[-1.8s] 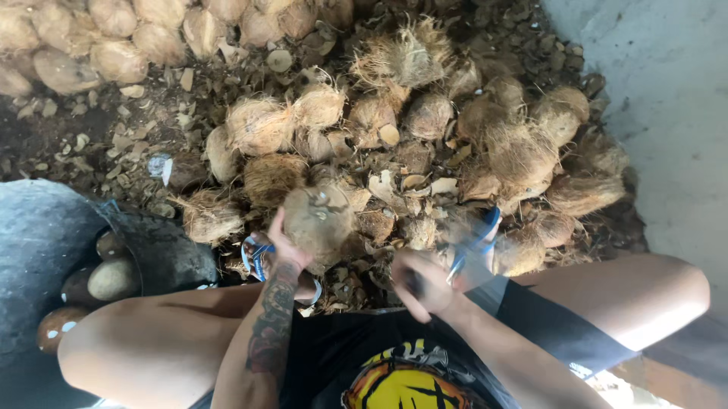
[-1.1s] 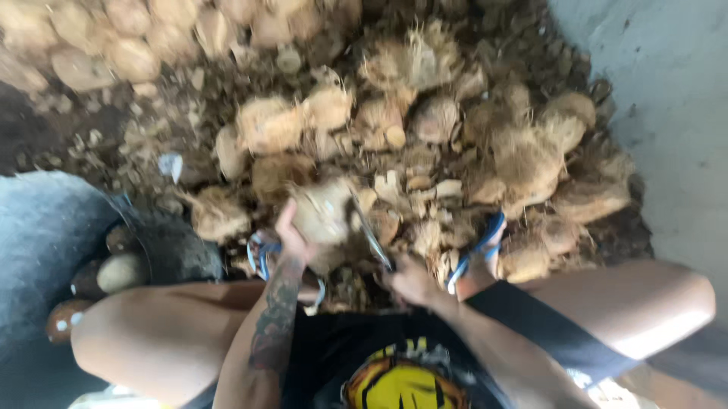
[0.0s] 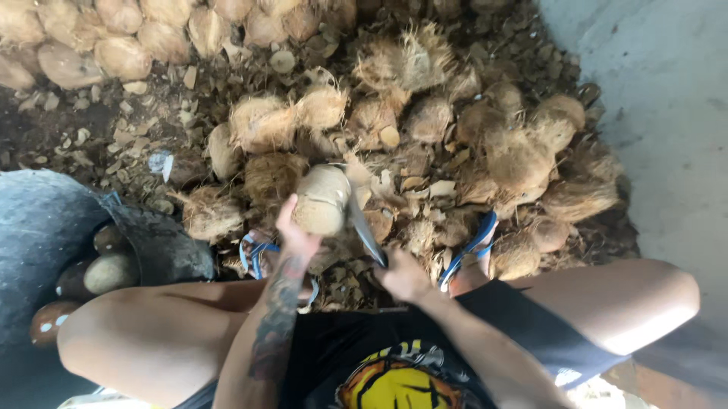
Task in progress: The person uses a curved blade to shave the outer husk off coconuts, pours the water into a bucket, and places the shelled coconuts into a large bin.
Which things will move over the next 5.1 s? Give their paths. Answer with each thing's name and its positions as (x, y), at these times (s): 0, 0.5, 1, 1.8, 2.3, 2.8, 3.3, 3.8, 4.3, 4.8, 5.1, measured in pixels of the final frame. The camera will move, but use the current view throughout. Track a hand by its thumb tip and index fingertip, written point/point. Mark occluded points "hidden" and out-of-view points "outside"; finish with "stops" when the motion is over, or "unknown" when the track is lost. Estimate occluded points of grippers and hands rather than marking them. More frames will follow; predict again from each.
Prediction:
round brown coconut with white nicks: (322, 201) (318, 207) (316, 211) (310, 210) (330, 212) (312, 169) outside outside outside outside outside
curved blade with dark handle: (364, 229) (470, 312) (509, 324) (382, 243) (370, 225) (388, 192) (165, 296) outside outside outside outside
left hand: (292, 196)/(308, 186) (291, 203)/(303, 200) (284, 205)/(309, 198) (267, 194)/(298, 187) (313, 183)/(323, 194) (278, 156)/(303, 148) outside outside outside outside outside
right hand: (373, 277)/(378, 280) (355, 244)/(358, 244) (414, 272)/(406, 287) (390, 290)/(396, 297) (407, 271)/(408, 265) (384, 250)/(388, 258) (262, 374)/(268, 373) outside outside outside outside

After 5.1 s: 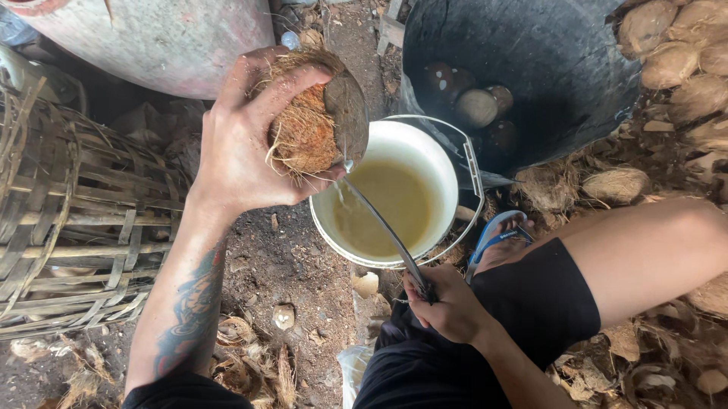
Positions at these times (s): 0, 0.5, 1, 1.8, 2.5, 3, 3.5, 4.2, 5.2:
round brown coconut with white nicks: (316, 116) (425, 26) (716, 249) (625, 303) (605, 315) (607, 307) (623, 299) (611, 300) (600, 301)
curved blade with dark handle: (389, 233) (660, 252) outside (623, 390) outside outside outside outside outside
left hand: (335, 171)/(323, 79) (366, 3)/outside outside (654, 277)/(625, 272) (638, 281)/(620, 310) (626, 272)/(614, 303) (661, 259)/(640, 285) (641, 263)/(617, 286) (631, 269)/(615, 291)
right hand: (411, 303)/(421, 304) (539, 318)/(553, 325) outside (575, 393)/(562, 397) outside outside outside outside (653, 378)/(647, 369)

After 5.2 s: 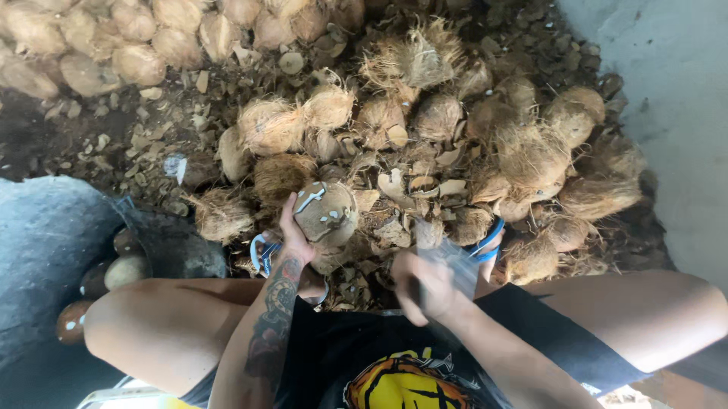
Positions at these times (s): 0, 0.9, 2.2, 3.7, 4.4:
curved blade with dark handle: (441, 267) (506, 350) (542, 307) (406, 234) (510, 317)
left hand: (292, 193)/(319, 194) (284, 191)/(314, 191) (296, 190)/(317, 197) (284, 194)/(305, 189) (286, 204)/(308, 200)
right hand: (360, 239)/(359, 231) (393, 290)/(398, 283) (415, 290)/(430, 307) (399, 281)/(404, 290) (382, 312)/(381, 304)

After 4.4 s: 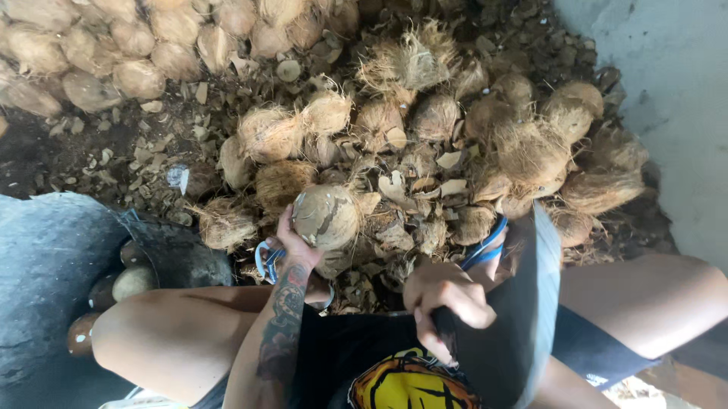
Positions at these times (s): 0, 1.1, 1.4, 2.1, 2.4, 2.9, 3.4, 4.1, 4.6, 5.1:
round brown coconut with white nicks: (326, 217) (324, 227) (312, 219) (324, 211) (321, 212) (320, 221) (321, 218) (336, 219) (330, 222) (335, 243)
curved blade with dark handle: (518, 312) (551, 294) (402, 248) (402, 239) (382, 254) (374, 242) (380, 252) (394, 244) (381, 244) (381, 265)
left hand: (289, 210)/(310, 205) (293, 201)/(319, 202) (269, 201)/(298, 188) (285, 206)/(302, 197) (282, 205)/(302, 200) (289, 200)/(316, 201) (291, 193)/(324, 196) (302, 207)/(316, 203) (303, 212)/(319, 206) (325, 219)/(331, 221)
right hand: (389, 313)/(388, 305) (423, 294)/(429, 300) (407, 282)/(413, 291) (398, 283)/(408, 291) (388, 286)/(397, 297) (409, 286)/(407, 275) (412, 282)/(410, 276) (399, 284)/(408, 290) (397, 284)/(403, 289) (424, 285)/(429, 284)

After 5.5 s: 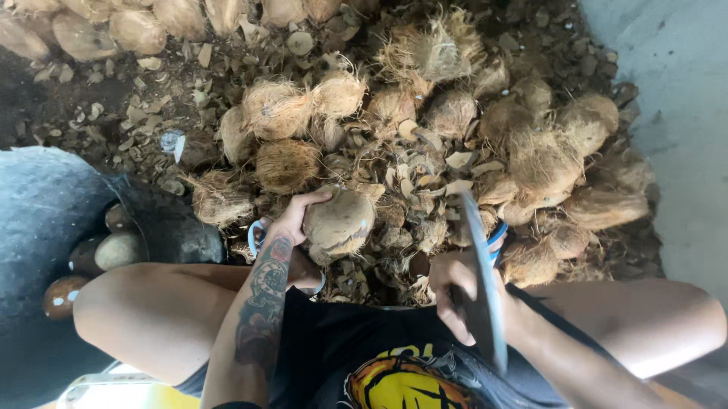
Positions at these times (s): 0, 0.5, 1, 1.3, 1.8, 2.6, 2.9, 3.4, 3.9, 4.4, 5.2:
round brown coconut with white nicks: (339, 222) (339, 224) (336, 219) (343, 214) (326, 202) (319, 192) (341, 189) (324, 190) (317, 187) (315, 188) outside
curved blade with dark handle: (482, 278) (426, 230) (394, 226) (555, 377) (409, 231) (380, 223) (363, 302) (362, 226) (401, 180) (416, 131) hidden
left hand: (331, 198)/(336, 201) (317, 202)/(330, 202) (299, 189)/(320, 188) (316, 205)/(332, 198) (285, 185)/(322, 178) (279, 173)/(303, 178) (303, 168)/(330, 168) (289, 175)/(312, 178) (277, 176)/(303, 174) (275, 176)/(298, 175) outside
right hand: (433, 292)/(436, 297) (415, 313)/(425, 319) (400, 290)/(411, 305) (426, 302)/(433, 313) (401, 288)/(405, 293) (386, 271)/(389, 263) (390, 285)/(394, 282) (386, 273)/(388, 266) (400, 231)/(405, 217) (420, 171)/(434, 154) outside

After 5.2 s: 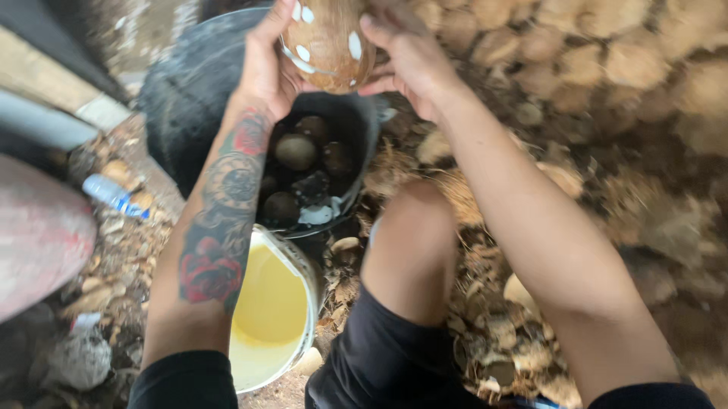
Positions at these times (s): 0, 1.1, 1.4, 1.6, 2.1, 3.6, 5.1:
round brown coconut with white nicks: (328, 41) (288, 112) stops
hairy coconut with husk tuft: (402, 179) (402, 179) (402, 179) (402, 179) (402, 179) (619, 323) (508, 298)
left hand: (283, 4)/(326, 13) (233, 111)/(257, 116) (265, 33)/(275, 32) (382, 18)/(390, 10) (402, 178)/(418, 161) (613, 319)/(633, 264) (518, 267)/(512, 280)
right hand: (365, 21)/(359, 15) (307, 114)/(304, 104) (356, 35)/(354, 29) (485, 23)/(475, 22) (555, 145)/(545, 142) (650, 314)/(643, 304) (555, 270)/(527, 298)

